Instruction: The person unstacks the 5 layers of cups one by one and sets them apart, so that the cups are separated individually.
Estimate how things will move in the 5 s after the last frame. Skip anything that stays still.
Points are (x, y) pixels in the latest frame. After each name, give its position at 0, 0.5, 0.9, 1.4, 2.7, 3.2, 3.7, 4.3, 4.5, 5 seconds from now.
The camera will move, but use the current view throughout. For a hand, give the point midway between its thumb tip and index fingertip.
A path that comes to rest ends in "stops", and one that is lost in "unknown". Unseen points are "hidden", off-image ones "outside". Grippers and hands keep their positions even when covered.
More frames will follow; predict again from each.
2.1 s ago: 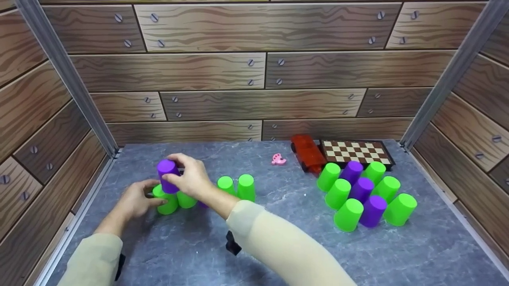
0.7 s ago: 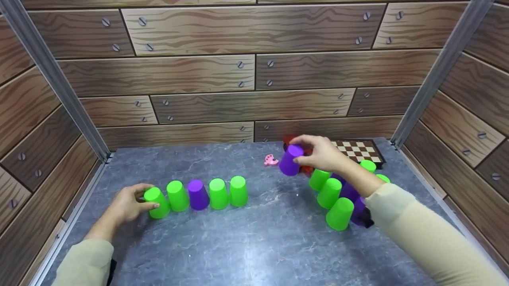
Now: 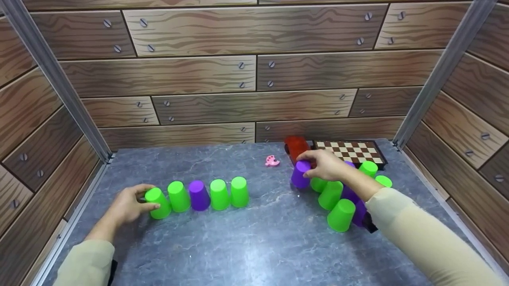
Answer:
green plastic cup: (239, 192) (239, 192) (239, 192) (239, 192) (239, 192) (239, 192) (239, 192) (274, 186) (288, 188) (301, 191)
right hand: (307, 171) (306, 174) (305, 174) (307, 174) (253, 175) (246, 183) (245, 189) (282, 183) (296, 185) (309, 187)

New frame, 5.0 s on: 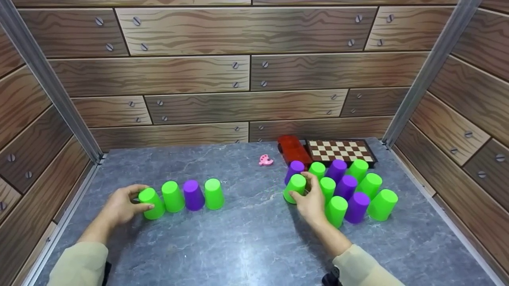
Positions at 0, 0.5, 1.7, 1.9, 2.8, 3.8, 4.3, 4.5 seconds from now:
green plastic cup: (214, 194) (214, 194) (214, 194) (214, 194) (213, 194) (214, 193) (225, 199) (232, 200)
right hand: (303, 185) (304, 186) (295, 165) (271, 164) (220, 187) (220, 190) (230, 196) (238, 197)

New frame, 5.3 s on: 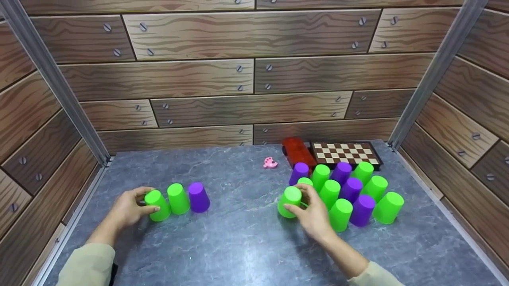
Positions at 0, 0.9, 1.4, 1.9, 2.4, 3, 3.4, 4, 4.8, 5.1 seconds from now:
green plastic cup: (289, 202) (304, 210) (306, 210) (307, 210) (301, 209) stops
purple plastic cup: (199, 197) (199, 197) (199, 197) (199, 197) (199, 197) (199, 197) (199, 197) (199, 197) (205, 184) (228, 170)
right hand: (296, 198) (310, 204) (312, 206) (314, 206) (315, 200) (273, 169) (232, 166) (203, 186) (212, 180) (233, 167)

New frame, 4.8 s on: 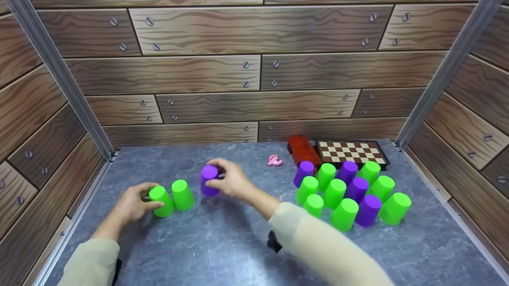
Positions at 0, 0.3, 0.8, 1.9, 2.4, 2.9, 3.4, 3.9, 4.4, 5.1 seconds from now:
purple plastic cup: (210, 181) (233, 167) (265, 162) (282, 176) stops
green plastic cup: (183, 195) (183, 195) (183, 195) (183, 195) (183, 195) (183, 195) (183, 195) (183, 195) (182, 195) (193, 200)
right hand: (217, 177) (238, 164) (272, 161) (289, 172) (287, 175) (285, 172) (254, 162) (202, 178) (188, 190) (197, 196)

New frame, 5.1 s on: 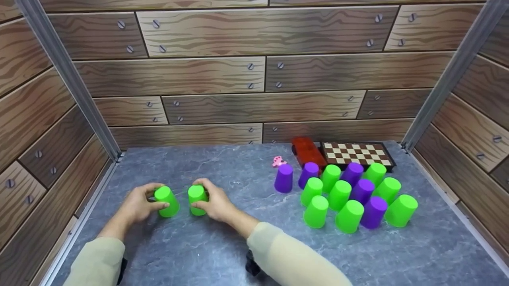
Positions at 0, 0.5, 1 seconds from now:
green plastic cup: (198, 200) (235, 198) (268, 202)
right hand: (202, 196) (239, 193) (273, 198)

